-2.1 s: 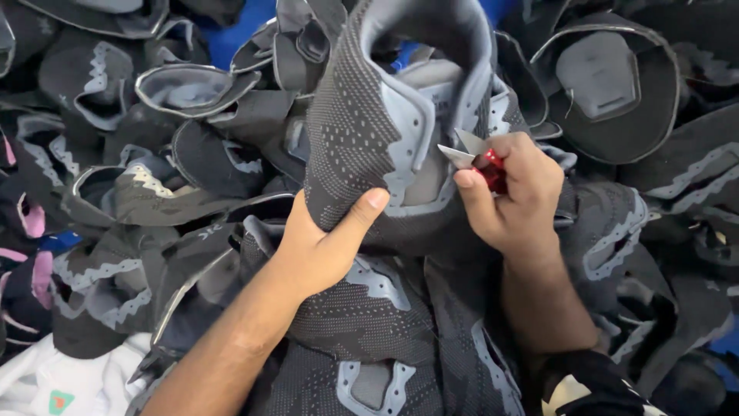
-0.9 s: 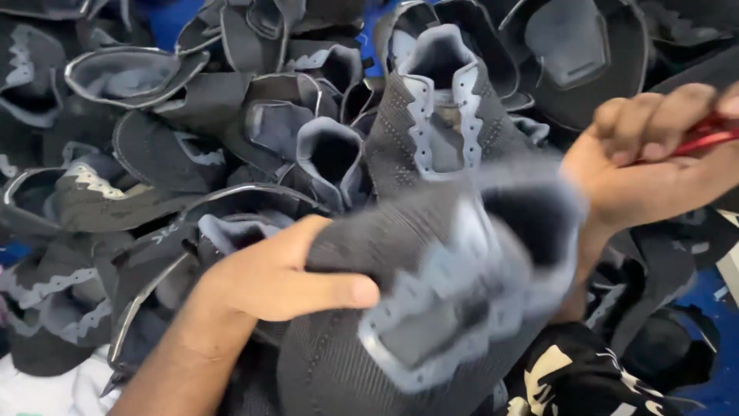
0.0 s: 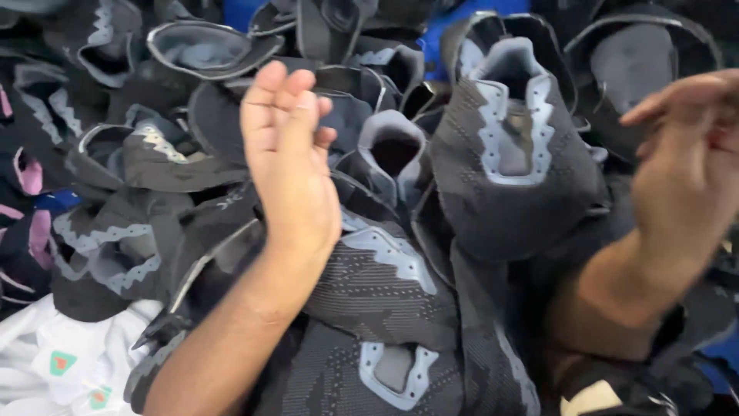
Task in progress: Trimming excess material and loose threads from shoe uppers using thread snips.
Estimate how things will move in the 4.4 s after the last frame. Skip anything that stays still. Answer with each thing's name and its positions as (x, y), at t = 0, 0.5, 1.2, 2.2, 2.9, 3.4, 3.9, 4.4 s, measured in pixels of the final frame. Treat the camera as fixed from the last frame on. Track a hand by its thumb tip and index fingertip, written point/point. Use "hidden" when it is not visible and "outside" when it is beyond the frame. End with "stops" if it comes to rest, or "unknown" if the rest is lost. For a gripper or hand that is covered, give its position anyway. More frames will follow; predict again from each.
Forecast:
red thread snips: hidden hidden hidden hidden hidden hidden (441, 96) (393, 118)
dark gray knit shoe upper: (329, 28) outside hidden (294, 63) (317, 65) (259, 61) (274, 55) (319, 65)
dark gray knit shoe upper: (214, 50) (214, 50) hidden (442, 66) stops
left hand: (300, 103)/(277, 71) (270, 107)/(240, 74) (281, 92)/(255, 65) (316, 119)/(337, 88) (292, 119)/(353, 91) (301, 123)/(290, 80) (250, 110)/(303, 43) (283, 124)/(343, 76)
right hand: (693, 103)/(652, 118) outside unknown

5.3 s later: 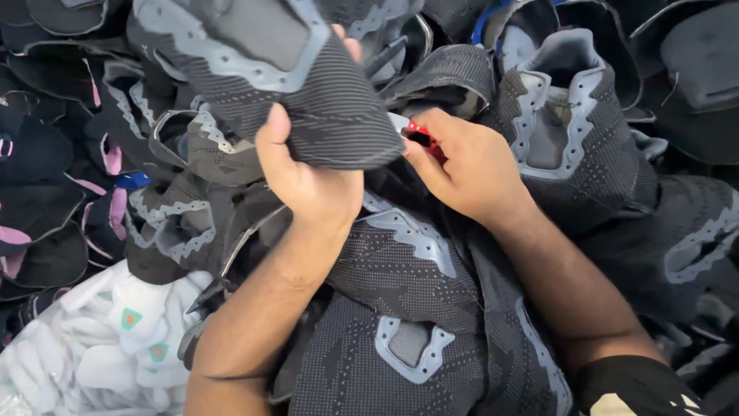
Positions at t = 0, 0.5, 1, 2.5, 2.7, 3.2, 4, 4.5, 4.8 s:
red thread snips: (416, 134) (469, 100) (463, 110) (570, 104) (545, 111) (495, 125) (480, 128) (478, 135) (474, 139)
dark gray knit shoe upper: (271, 58) (261, 64) (369, 80) (440, 71) (403, 70) (397, 71) (397, 76) (381, 68) (386, 67)
left hand: (276, 111)/(319, 49) (271, 127)/(326, 62) (342, 149)/(402, 115) (400, 156)/(402, 88) (391, 133)/(373, 82) (387, 145)/(368, 85) (390, 145)/(369, 84) (386, 130)/(378, 92) (410, 137)/(403, 101)
right hand: (406, 150)/(415, 136) (448, 117)/(460, 105) (454, 122)/(461, 103) (483, 121)/(521, 55) (515, 100)/(523, 74) (471, 139)/(498, 126) (467, 140)/(484, 138) (450, 148)/(478, 141) (451, 156)/(477, 147)

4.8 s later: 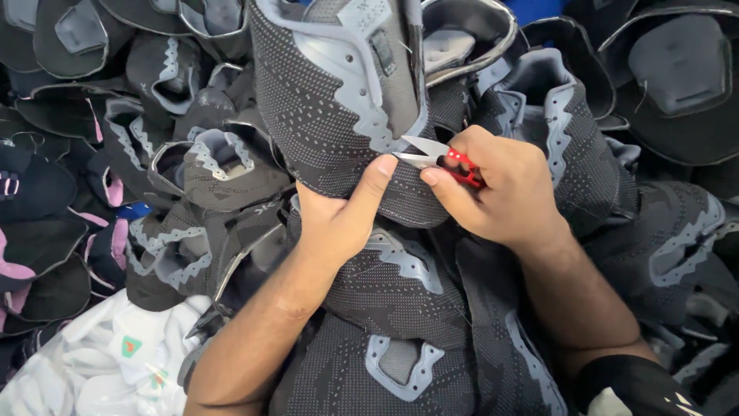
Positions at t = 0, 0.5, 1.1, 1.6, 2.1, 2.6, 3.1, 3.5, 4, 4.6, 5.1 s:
red thread snips: (448, 159) (431, 157) (427, 150) (483, 128) (552, 101) (514, 116) (479, 135) (497, 135) (455, 153) (553, 90) (562, 101)
dark gray knit shoe upper: (358, 98) (380, 97) (389, 89) (379, 92) (439, 126) (372, 119) (405, 132) (397, 133) (398, 126) (398, 139) (438, 135)
left hand: (386, 161)/(376, 128) (387, 173)/(354, 114) (374, 172)/(350, 98) (365, 174)/(347, 104) (369, 197)/(393, 138) (318, 139)/(343, 100) (365, 166)/(372, 128) (355, 157)/(360, 119) (363, 163)/(371, 130) (330, 156)/(359, 114) (397, 162)/(382, 103)
right hand: (427, 176)/(451, 167) (422, 170)/(441, 173) (421, 161)/(434, 165) (472, 122)/(459, 140) (506, 120)/(503, 88) (474, 110)/(472, 89) (466, 149)/(476, 146) (497, 149)/(499, 151) (441, 162)/(457, 162) (531, 95)/(520, 106) (493, 138)/(537, 135)

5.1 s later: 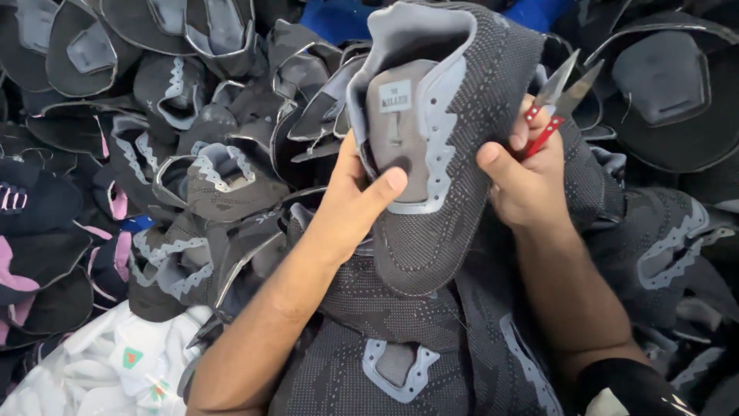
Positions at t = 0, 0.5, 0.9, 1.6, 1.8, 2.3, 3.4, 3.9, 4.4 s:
red thread snips: (547, 113) (464, 121) (487, 131) (508, 163) (511, 131) (480, 166) (428, 131) (426, 142) (420, 152)
dark gray knit shoe upper: (433, 144) (379, 145) (373, 143) (383, 150) (282, 160) (360, 179) (328, 107) (338, 112) (321, 107)
left hand: (395, 169)/(380, 114) (346, 161)/(347, 104) (339, 147)/(335, 101) (349, 156)/(336, 101) (333, 178)/(389, 163) (347, 154)/(383, 134) (340, 128)/(320, 103) (348, 135)/(338, 107) (333, 133)/(323, 108)
right hand: (485, 147)/(526, 145) (423, 144)/(450, 142) (472, 147)/(478, 137) (453, 158)/(485, 156) (470, 133)/(490, 151) (445, 171)/(443, 133) (410, 147)/(428, 135) (407, 155)/(428, 145) (404, 162)/(423, 155)

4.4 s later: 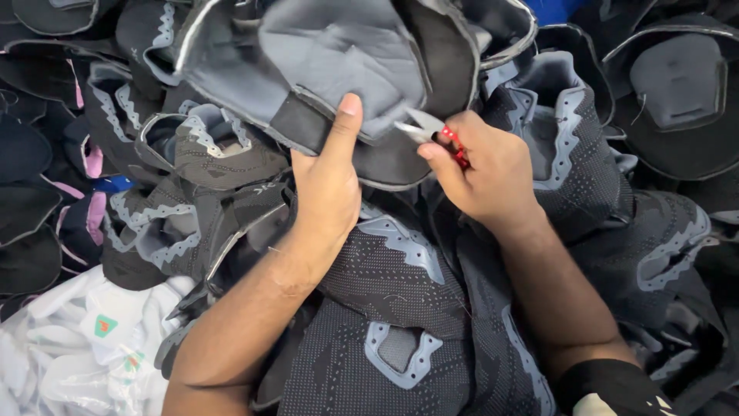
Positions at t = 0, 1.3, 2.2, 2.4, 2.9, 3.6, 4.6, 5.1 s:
red thread snips: (440, 136) (449, 165) (436, 138) (436, 146) (567, 113) (540, 133) (475, 130) (440, 136)
dark gray knit shoe upper: (341, 75) (375, 79) (354, 75) (371, 82) (348, 78) (395, 107) (398, 142) (372, 127)
left hand: (351, 106)/(341, 77) (369, 116)/(364, 86) (359, 115)/(348, 87) (366, 116)/(364, 96) (353, 114)/(351, 84) (266, 128)/(347, 82) (391, 128)/(371, 91) (365, 112)/(332, 73)
right hand: (422, 146)/(443, 140) (426, 163)/(429, 157) (418, 150)/(439, 139) (418, 155)/(439, 150) (533, 127)/(515, 111) (485, 171)/(470, 92) (457, 123)/(437, 129) (435, 145)/(446, 138)

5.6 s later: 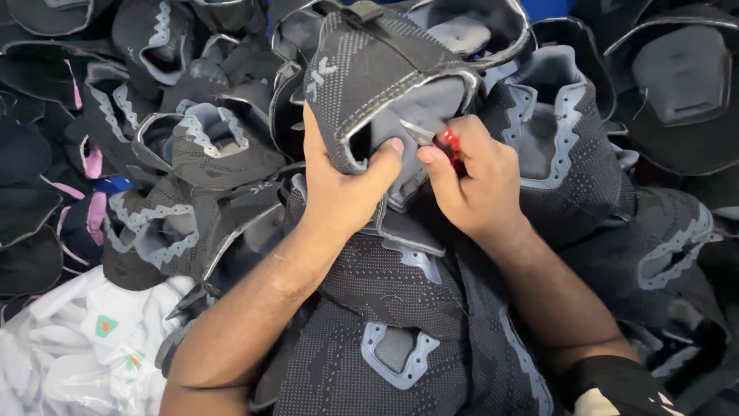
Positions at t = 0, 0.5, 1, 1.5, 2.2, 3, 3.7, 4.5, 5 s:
red thread snips: (441, 139) (456, 126) (446, 142) (457, 128) (469, 126) (470, 127) (543, 97) (570, 99) (585, 100)
dark gray knit shoe upper: (387, 121) (371, 122) (388, 123) (386, 117) (386, 118) (374, 116) (440, 80) (520, 217) hidden
left hand: (393, 144)/(356, 84) (346, 116)/(331, 65) (373, 130)/(350, 71) (376, 128)/(341, 72) (373, 127)/(353, 69) (343, 113)/(338, 57) (361, 107)/(415, 78) (447, 162)/(470, 155) (340, 72)/(331, 36)
right hand: (427, 148)/(442, 144) (437, 136)/(460, 129) (424, 157)/(456, 148) (431, 139)/(460, 133) (451, 135)/(462, 145) (449, 133)/(470, 128) (505, 92)/(497, 70) (653, 65)/(611, 68) (626, 83)/(579, 96)

